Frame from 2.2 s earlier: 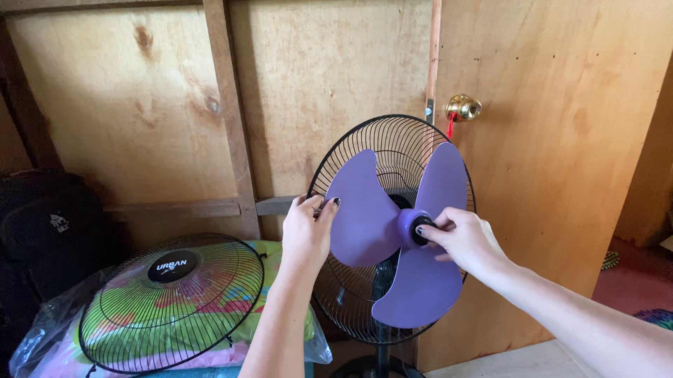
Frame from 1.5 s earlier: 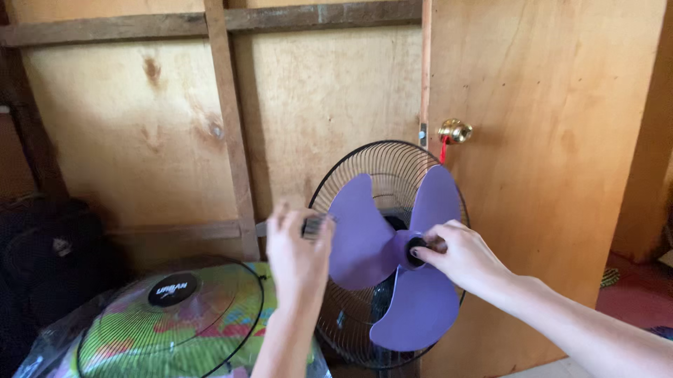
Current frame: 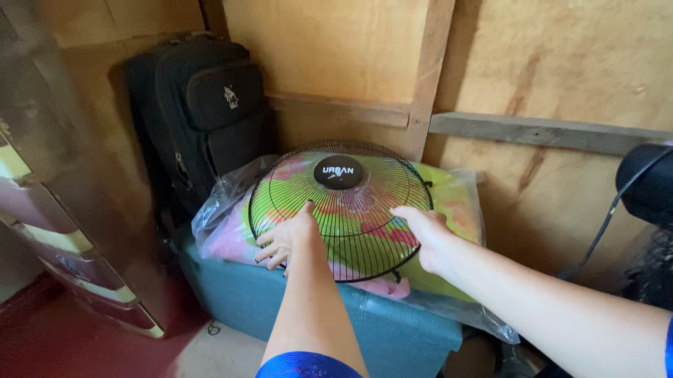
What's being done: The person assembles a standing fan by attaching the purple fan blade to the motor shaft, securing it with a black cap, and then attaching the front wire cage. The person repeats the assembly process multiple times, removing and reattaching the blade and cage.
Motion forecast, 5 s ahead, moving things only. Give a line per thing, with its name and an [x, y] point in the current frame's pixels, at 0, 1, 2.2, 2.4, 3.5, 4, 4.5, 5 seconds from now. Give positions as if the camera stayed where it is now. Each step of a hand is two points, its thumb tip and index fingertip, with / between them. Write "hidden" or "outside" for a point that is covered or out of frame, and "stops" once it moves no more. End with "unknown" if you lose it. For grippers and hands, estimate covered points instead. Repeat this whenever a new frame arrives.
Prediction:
black wire front fan cage with URBAN badge: [341, 208] [335, 170] hidden hidden outside outside outside outside
left hand: [310, 204]/[257, 247] [206, 239]/[233, 240] unknown
right hand: [390, 208]/[395, 212] [440, 204]/[397, 202] unknown

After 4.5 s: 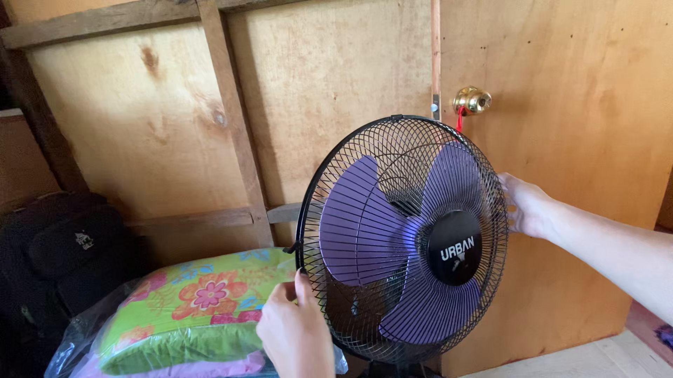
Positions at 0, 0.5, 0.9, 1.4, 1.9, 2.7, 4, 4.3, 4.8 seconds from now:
black wire front fan cage with URBAN badge: [406, 239] [407, 243] [406, 243] [406, 243] [404, 243] [406, 241] [397, 230] [395, 231] [390, 231]
left hand: [299, 275]/[299, 294] [299, 276]/[298, 271] [297, 272]/[298, 276] [293, 265]/[292, 255] [287, 263]/[283, 242] [284, 253]/[308, 254] [282, 239]/[314, 242] [283, 244]/[308, 246] [280, 245]/[311, 247]
right hand: [500, 177]/[484, 183] [498, 181]/[482, 187] [502, 185]/[483, 191] [497, 186]/[484, 188] [493, 182]/[480, 179] [490, 183]/[480, 176] [487, 179]/[474, 169] [485, 176]/[473, 170] [485, 161]/[477, 171]

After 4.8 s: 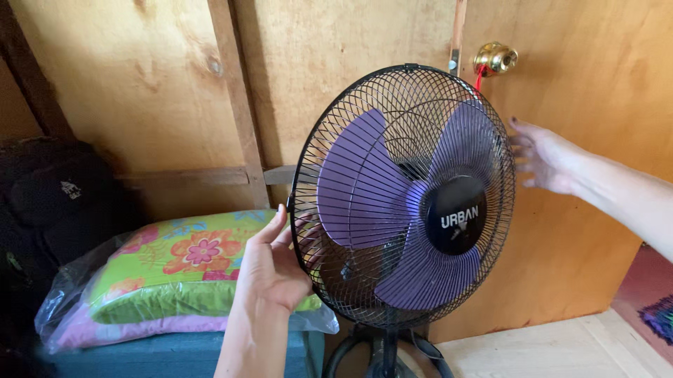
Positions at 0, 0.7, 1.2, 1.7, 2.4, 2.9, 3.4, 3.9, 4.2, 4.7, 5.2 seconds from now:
black wire front fan cage with URBAN badge: [406, 197] [410, 200] [415, 204] [434, 226] [434, 226] [434, 226] [434, 226] [434, 226] [434, 226] [402, 188] [396, 186]
left hand: [280, 206]/[314, 210] [286, 206]/[313, 208] [287, 207]/[301, 209] [310, 180]/[304, 166] [233, 184]/[329, 177] [202, 193]/[289, 184] [189, 173]/[261, 166] [333, 217]/[264, 196] [369, 225]/[266, 194] [363, 213]/[286, 186] [359, 214]/[297, 188]
right hand: [511, 128]/[497, 140] [503, 130]/[487, 136] [515, 133]/[495, 142] [530, 120]/[492, 140] [604, 117]/[515, 163] [617, 133]/[534, 158] [622, 136]/[549, 151] [589, 136]/[567, 141] [529, 127]/[523, 132] [498, 133]/[485, 148] [495, 135]/[483, 150]

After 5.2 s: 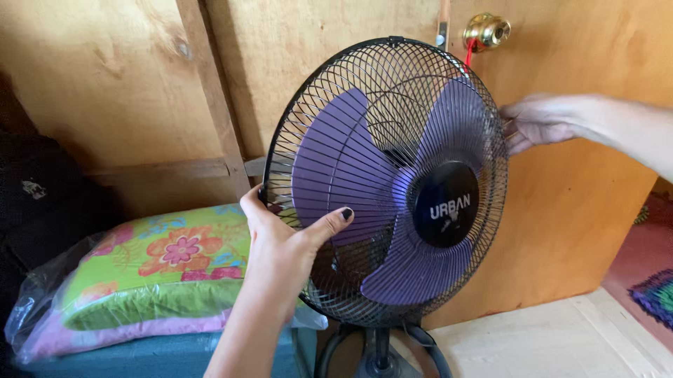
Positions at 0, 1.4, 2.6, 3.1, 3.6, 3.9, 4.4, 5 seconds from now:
black wire front fan cage with URBAN badge: [389, 184] [410, 207] [429, 219] [435, 199] [398, 173] [367, 180] [351, 180] outside
left hand: [346, 214]/[274, 186] [279, 187]/[260, 209] [324, 235]/[274, 242] [290, 211]/[296, 203] [175, 157]/[186, 157] [132, 140]/[156, 139] [95, 145]/[117, 148] outside
right hand: [494, 117]/[481, 133] [524, 138]/[503, 151] [539, 133]/[517, 146] [546, 115]/[533, 138] [589, 60]/[576, 80] [572, 44]/[556, 70] [571, 26]/[549, 48] unknown

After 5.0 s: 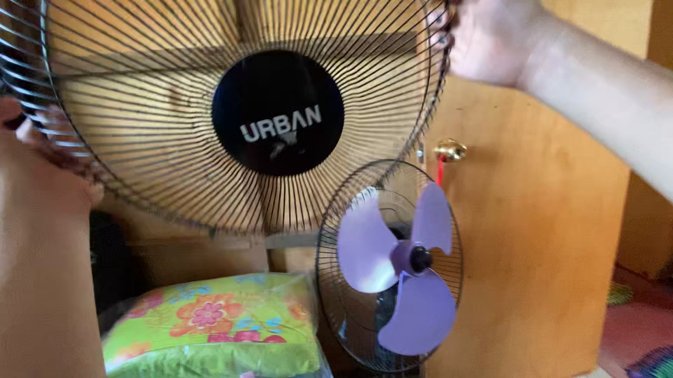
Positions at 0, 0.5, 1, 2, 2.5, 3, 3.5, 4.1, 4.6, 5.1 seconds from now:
black wire front fan cage with URBAN badge: [237, 79] [300, 116] [333, 186] [193, 126] [205, 253] [211, 284] [206, 310] stops
left hand: [139, 130]/[149, 134] [107, 126]/[130, 104] [199, 189]/[208, 158] [68, 208]/[67, 214] [96, 283]/[124, 292] [132, 298]/[143, 316] [151, 312]/[144, 340] [158, 312]/[144, 334] [159, 289]/[147, 304] [209, 232]/[196, 244]
right hand: outside [447, 45]/[414, 54] [452, 142]/[434, 102] [344, 99]/[337, 124] [254, 178]/[276, 175] [220, 261]/[232, 262] [229, 308]/[245, 299] [227, 316]/[248, 306] [225, 289]/[244, 277] [258, 233]/[262, 231]

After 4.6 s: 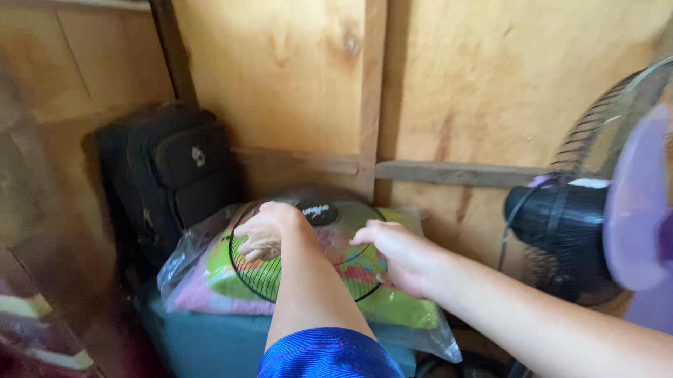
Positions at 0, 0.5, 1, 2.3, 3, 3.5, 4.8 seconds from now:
left hand: [261, 217]/[249, 232] [342, 157]/[322, 172] [575, 108]/[552, 111] [621, 236]/[563, 232] [628, 241]/[567, 233] [618, 248]/[561, 246] [607, 252]/[552, 252]
right hand: [353, 241]/[368, 222] [511, 188]/[491, 178] outside outside outside outside outside

